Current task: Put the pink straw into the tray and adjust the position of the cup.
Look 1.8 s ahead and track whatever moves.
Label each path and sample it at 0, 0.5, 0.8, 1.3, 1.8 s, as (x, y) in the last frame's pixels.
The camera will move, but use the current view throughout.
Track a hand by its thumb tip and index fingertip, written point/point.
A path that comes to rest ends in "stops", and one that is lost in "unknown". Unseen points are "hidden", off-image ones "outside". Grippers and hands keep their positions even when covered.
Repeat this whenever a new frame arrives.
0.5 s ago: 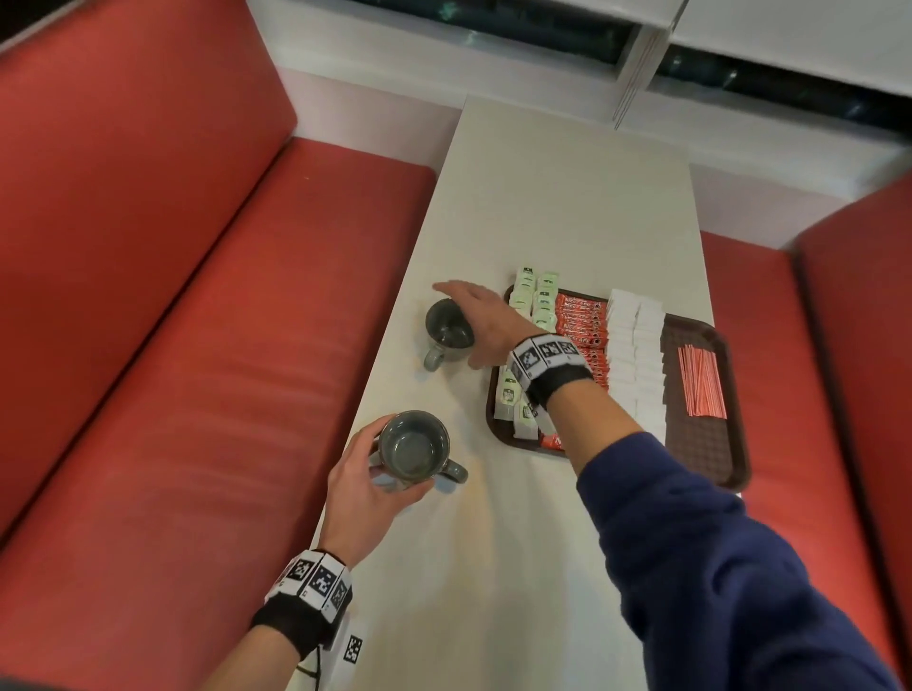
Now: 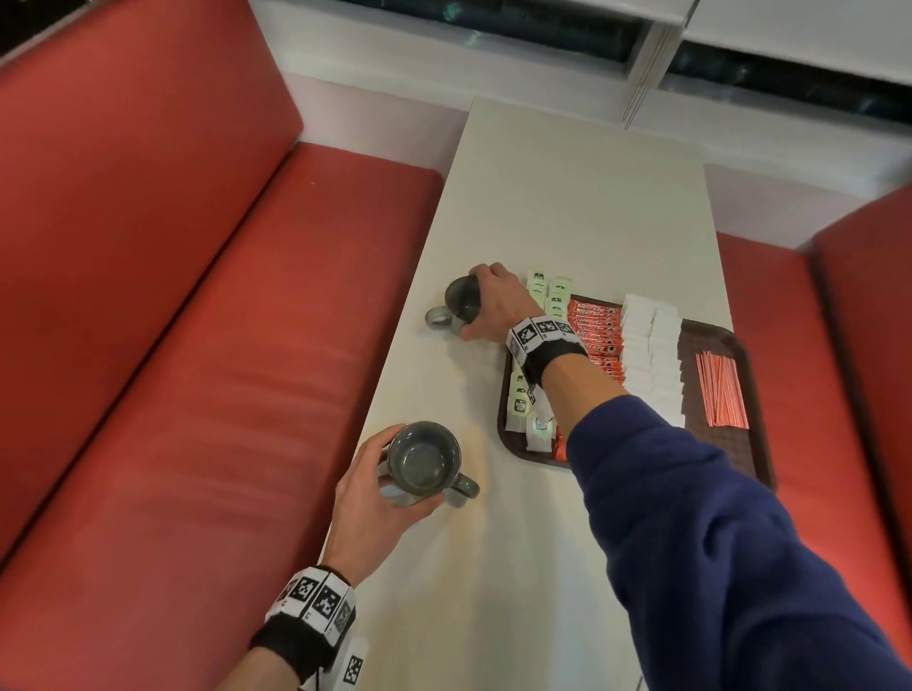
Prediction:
dark gray cup: (423, 460) (448, 408) (457, 390) (467, 368) (471, 365)
left hand: (444, 503)/(410, 432) (452, 452)/(430, 384) (400, 416)/(410, 400) (410, 389)/(424, 375) (419, 396)/(429, 377)
right hand: (462, 338)/(475, 280) (491, 348)/(456, 330) (470, 425)/(439, 356) (457, 400)/(487, 348) (460, 395)/(488, 344)

